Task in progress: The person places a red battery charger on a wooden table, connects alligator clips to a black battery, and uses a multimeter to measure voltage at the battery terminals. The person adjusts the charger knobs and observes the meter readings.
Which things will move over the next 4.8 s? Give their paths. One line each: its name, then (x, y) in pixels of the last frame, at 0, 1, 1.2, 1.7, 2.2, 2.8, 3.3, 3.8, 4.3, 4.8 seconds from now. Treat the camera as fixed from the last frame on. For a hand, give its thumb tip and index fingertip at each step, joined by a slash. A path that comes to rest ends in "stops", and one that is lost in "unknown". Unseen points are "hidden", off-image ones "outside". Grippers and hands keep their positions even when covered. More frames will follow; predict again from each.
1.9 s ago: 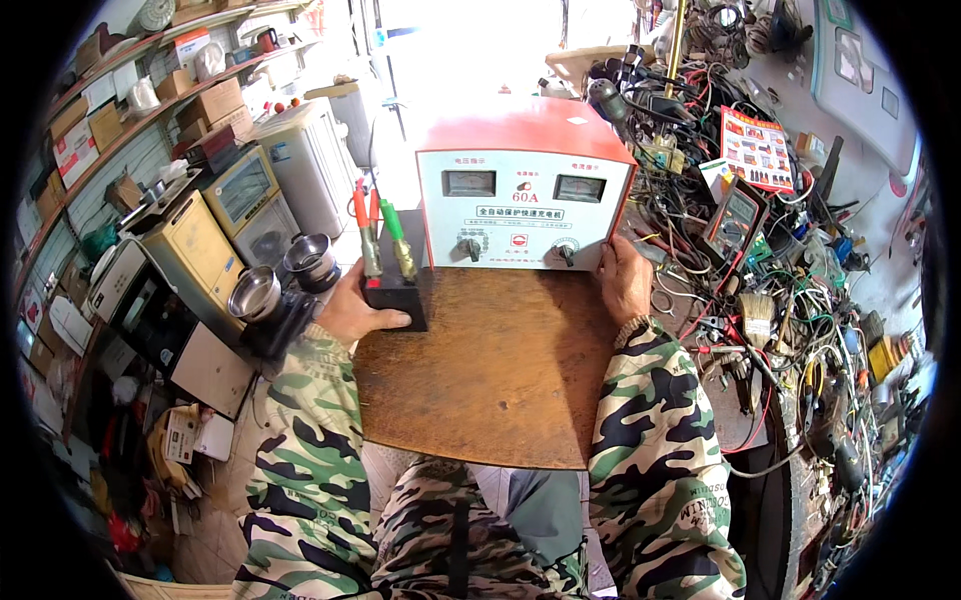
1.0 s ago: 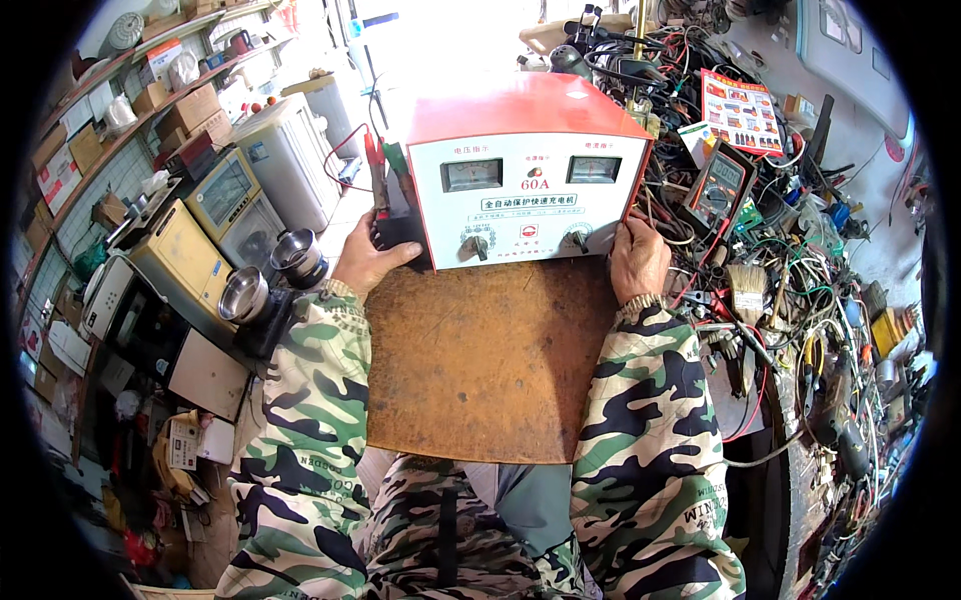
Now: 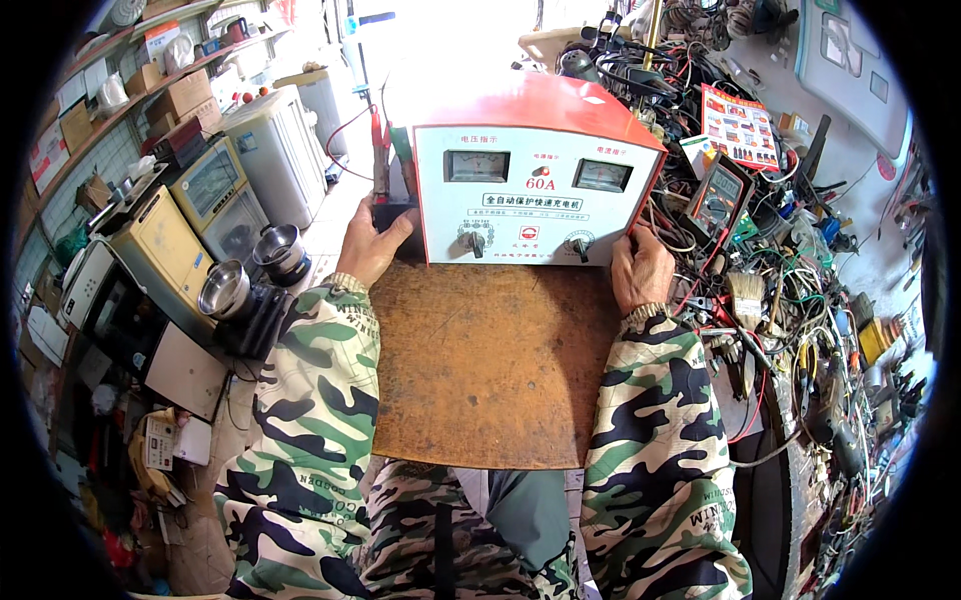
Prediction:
black battery: (398, 214) (395, 205) (392, 206) (393, 207) (392, 207) (392, 210) (393, 210) (391, 210) (392, 209) (374, 244)
left hand: (418, 214)/(387, 195) (412, 209)/(354, 166) (409, 209)/(350, 166) (417, 221)/(358, 195) (417, 221)/(364, 202) (415, 221)/(366, 204) (417, 221)/(366, 204) (418, 220)/(365, 204) (418, 219)/(361, 199) (399, 265)/(333, 240)

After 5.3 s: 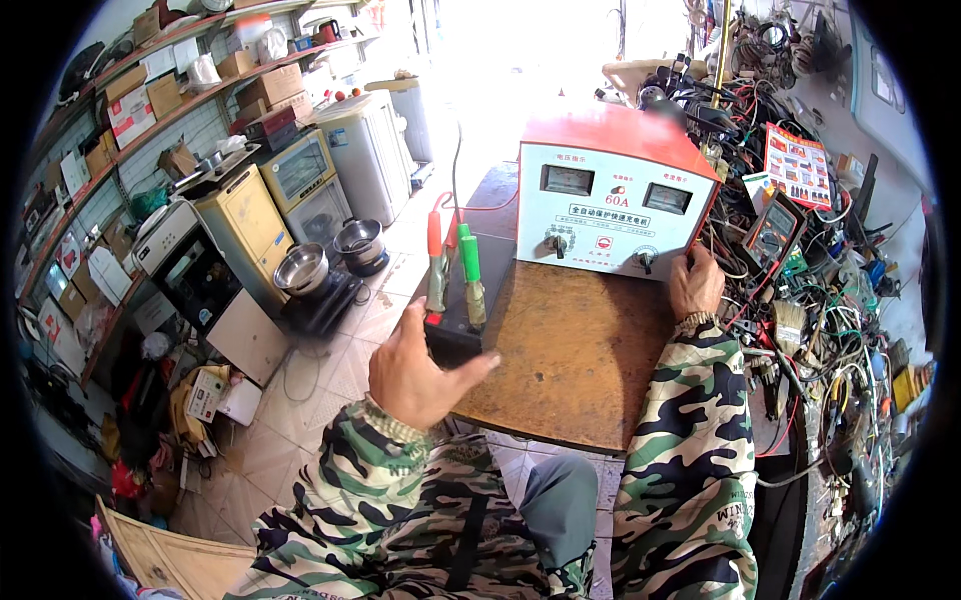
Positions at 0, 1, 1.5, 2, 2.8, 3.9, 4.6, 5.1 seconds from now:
red alligator clip: (438, 259) (463, 257) (454, 260) (474, 249) (448, 244) (382, 246) (435, 266) (490, 273)
green alligator clip: (471, 274) (495, 272) (482, 268) (535, 251) (531, 274) (442, 262) (430, 259) (430, 259)
left hand: (478, 342)/(428, 301) (462, 214)/(490, 245) (451, 211)/(473, 227) (464, 215)/(486, 223) (434, 210)/(457, 221) (347, 213)/(395, 212) (423, 239)/(432, 215) (406, 190)/(407, 175)
right hand: (685, 255)/(688, 252) (479, 248)/(484, 244) (481, 226)/(480, 234) (549, 213)/(539, 213) (535, 267)/(547, 229) (444, 233)/(473, 229) (543, 237)/(540, 240) (595, 288)/(589, 287)

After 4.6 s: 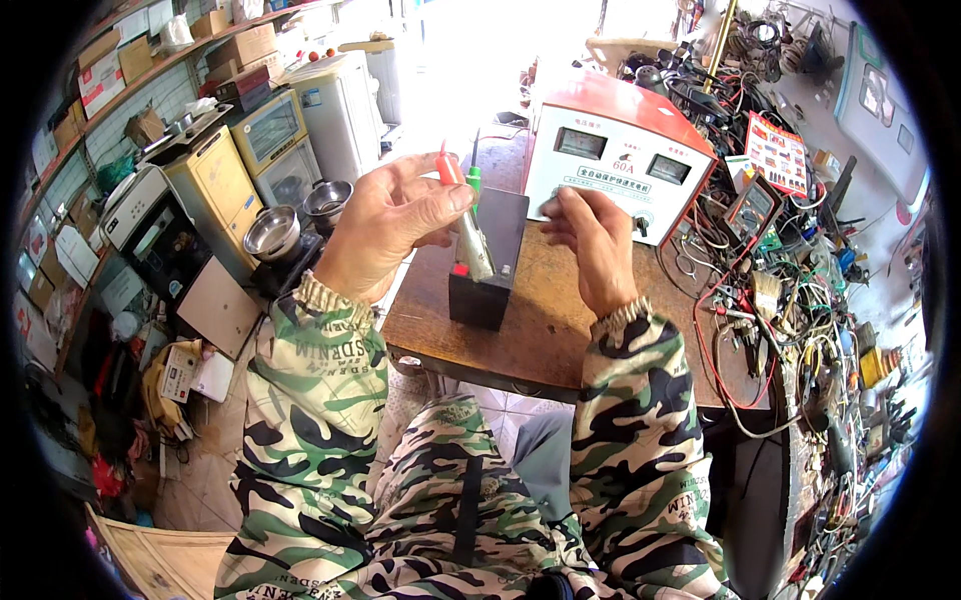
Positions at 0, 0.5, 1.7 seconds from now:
red alligator clip: (464, 217) (520, 226) (534, 221)
left hand: (464, 188)/(460, 167) (444, 139)/(441, 124) (429, 284)/(427, 278)
right hand: (561, 196)/(552, 199) (602, 248)/(594, 246) (549, 206)/(540, 212)

